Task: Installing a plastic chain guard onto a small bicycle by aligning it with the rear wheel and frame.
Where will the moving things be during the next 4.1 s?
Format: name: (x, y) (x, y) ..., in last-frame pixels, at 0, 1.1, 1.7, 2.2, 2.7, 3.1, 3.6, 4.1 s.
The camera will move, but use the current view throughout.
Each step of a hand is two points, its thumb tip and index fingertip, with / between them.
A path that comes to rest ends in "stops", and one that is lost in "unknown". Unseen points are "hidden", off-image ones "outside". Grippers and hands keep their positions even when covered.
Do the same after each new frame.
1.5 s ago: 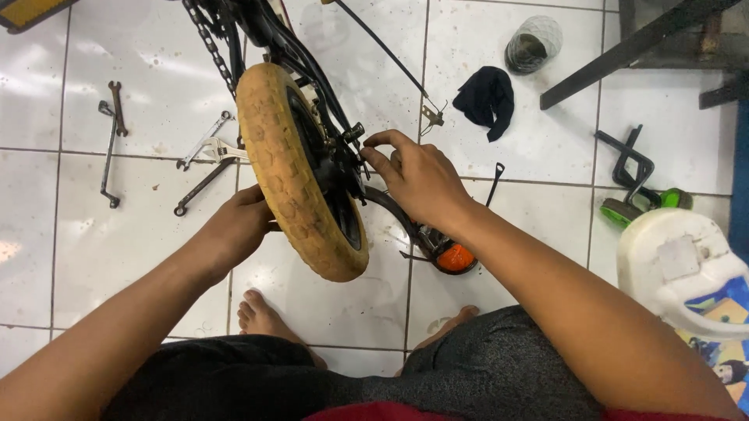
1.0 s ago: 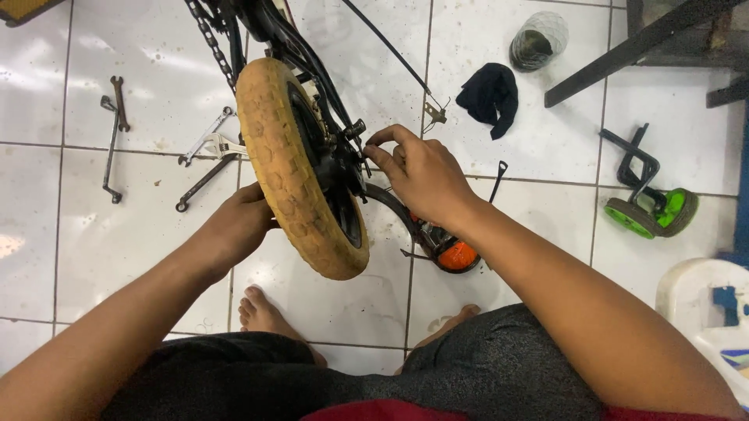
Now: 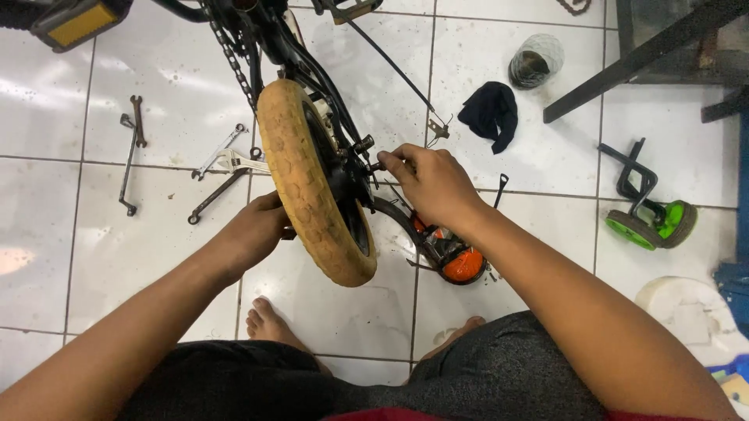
small black bicycle with yellow tire: (298, 123) (296, 124) (295, 123) (291, 108) (289, 106) (290, 105) (292, 104) (297, 105)
left hand: (308, 201)/(302, 204) (307, 208)/(299, 213) (307, 204)/(298, 208) (309, 202)/(300, 209) (312, 203)/(311, 216) (313, 202)/(312, 223) (315, 199)/(312, 210) (322, 197)/(310, 200)
right hand: (389, 158)/(389, 170) (386, 163)/(385, 164) (388, 161)/(383, 160) (388, 162)/(386, 169) (391, 155)/(390, 165) (385, 158)/(389, 177) (390, 165)/(391, 169) (391, 160)/(399, 182)

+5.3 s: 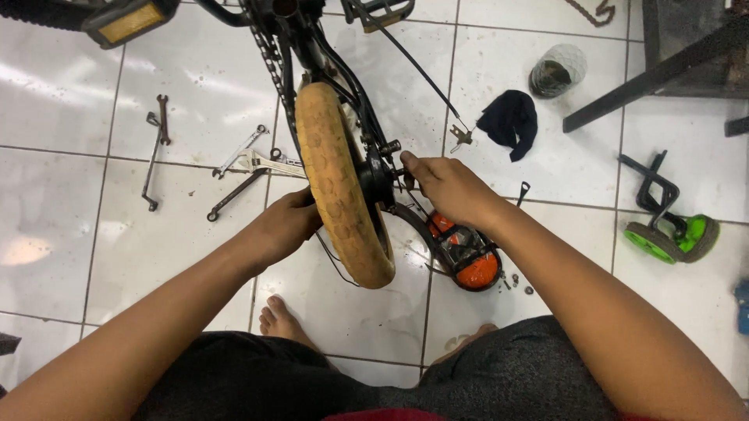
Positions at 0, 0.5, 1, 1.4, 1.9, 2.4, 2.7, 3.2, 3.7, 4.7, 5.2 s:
small black bicycle with yellow tire: (325, 111) (327, 113) (327, 115) (333, 114) (342, 114) stops
left hand: (337, 197)/(331, 213) (338, 202)/(332, 227) (341, 203)/(328, 205) (345, 207)/(329, 205) (318, 208)/(325, 209) (318, 213)/(320, 226) (321, 211)/(329, 215) (326, 213)/(332, 220) (334, 216)/(336, 224) (325, 212)/(334, 222) (332, 216)/(335, 228)
right hand: (410, 157)/(414, 205) (413, 168)/(411, 189) (406, 165)/(424, 206) (413, 165)/(411, 182) (417, 156)/(435, 201) (438, 172)/(435, 172) (432, 163)/(430, 204) (424, 166)/(419, 202) (418, 168)/(426, 192) (417, 166)/(419, 203) (425, 172)/(422, 199)

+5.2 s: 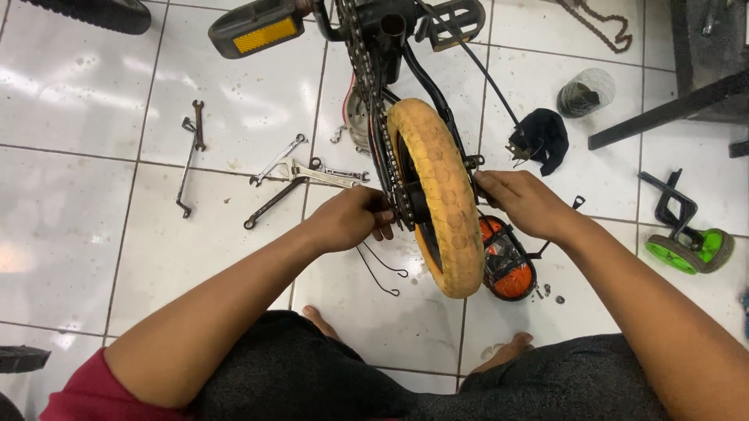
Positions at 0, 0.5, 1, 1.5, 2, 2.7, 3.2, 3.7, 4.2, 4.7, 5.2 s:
small black bicycle with yellow tire: (407, 117) (405, 113) (421, 111) (417, 108) (410, 118) (422, 110) (429, 99) (434, 105) (432, 100) (429, 115) (421, 153)
left hand: (391, 215)/(390, 228) (388, 211)/(388, 225) (417, 209)/(413, 218) (419, 214)/(414, 221) (427, 238)/(402, 224) (414, 225)/(410, 221) (418, 204)/(416, 203) (425, 214)/(422, 212) (424, 215)/(418, 213) (416, 226)/(403, 231) (418, 299)/(397, 293)
right hand: (483, 175)/(473, 201) (480, 169)/(472, 203) (506, 156)/(488, 179) (504, 158)/(498, 178) (496, 168)/(507, 171) (505, 163)/(505, 175) (509, 167)/(504, 162) (507, 164)/(515, 198) (523, 154)/(506, 188) (535, 191)/(512, 223) (600, 315)/(643, 322)

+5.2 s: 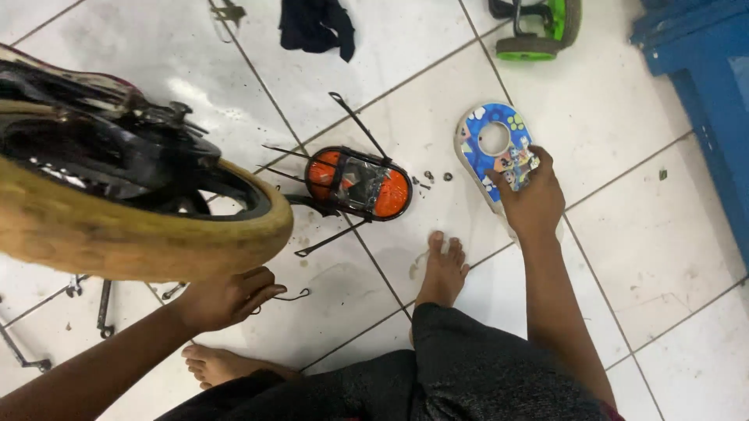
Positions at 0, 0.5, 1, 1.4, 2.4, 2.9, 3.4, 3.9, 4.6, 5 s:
white and blue cartoon chain guard: (499, 161) (498, 176) (495, 145) (394, 213) outside outside outside outside outside outside
small black bicycle with yellow tire: (111, 158) (111, 158) (111, 158) (111, 158) (111, 158) outside outside outside outside outside
left hand: (279, 290)/(260, 296) (289, 278)/(266, 288) (347, 311)/(324, 310) (272, 346)/(220, 349) outside outside outside outside outside outside
right hand: (488, 171)/(533, 150) (484, 178)/(535, 166) (499, 172)/(496, 166) (477, 251)/(458, 213) outside outside outside outside outside outside

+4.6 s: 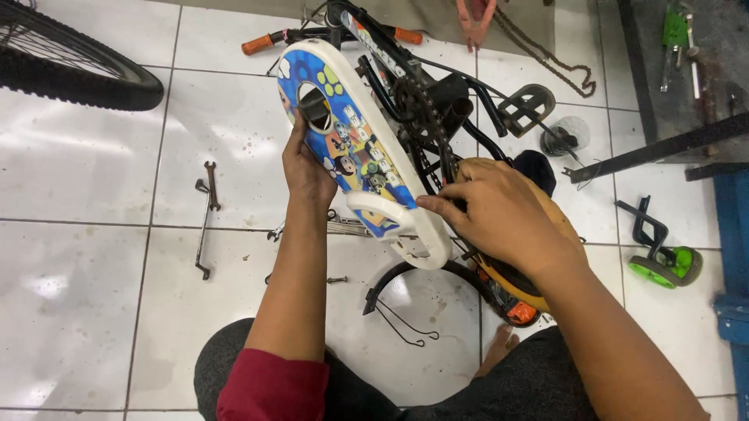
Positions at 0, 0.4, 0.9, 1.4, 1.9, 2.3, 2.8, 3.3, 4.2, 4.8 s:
white and blue cartoon chain guard: (355, 154) (354, 145) (383, 179) (385, 188) (380, 175) (378, 172) (377, 169) (375, 155) stops
small black bicycle with yellow tire: (451, 129) (450, 120) (440, 99) stops
left hand: (296, 116)/(320, 108) (301, 108)/(320, 95) (345, 138)/(357, 119) (339, 142)/(357, 128) (342, 134)/(356, 115) (343, 137)/(355, 115) (345, 145)/(358, 118) (348, 154)/(369, 116) (348, 192)/(403, 99) (354, 190)/(399, 123)
right hand: (423, 206)/(439, 201) (388, 173)/(412, 162) (375, 161)/(423, 93) (384, 145)/(420, 99) (374, 165)/(409, 157) (372, 179)/(418, 120) (383, 195)/(412, 121) (388, 193)/(418, 120) (385, 196)/(423, 135) (383, 196)/(417, 138)

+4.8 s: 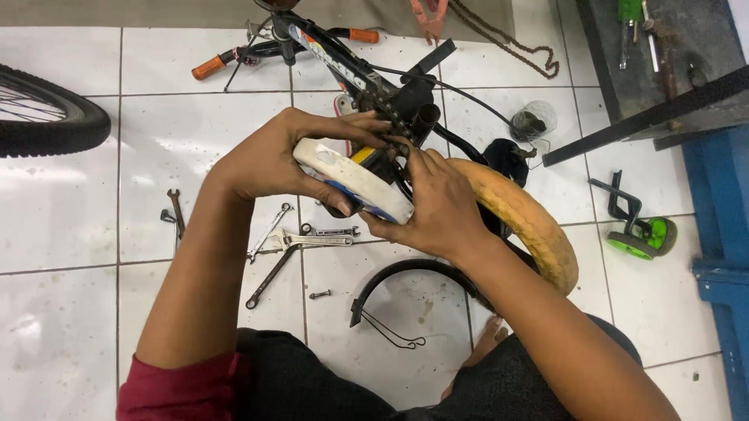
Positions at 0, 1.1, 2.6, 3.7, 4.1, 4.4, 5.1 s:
white and blue cartoon chain guard: (353, 181) (351, 210) (365, 212) (368, 198) (366, 207) (373, 214) (376, 216)
left hand: (339, 224)/(377, 151) (315, 158)/(327, 147) (345, 197)/(353, 174) (352, 227)/(386, 162) (328, 209)/(389, 157) (346, 208)/(408, 171) (345, 196)/(402, 178)
right hand: (369, 220)/(396, 157) (392, 199)/(390, 179) (373, 233)/(413, 154) (370, 228)/(415, 163) (371, 230)/(416, 165) (376, 228)/(418, 172) (380, 226)/(416, 179)

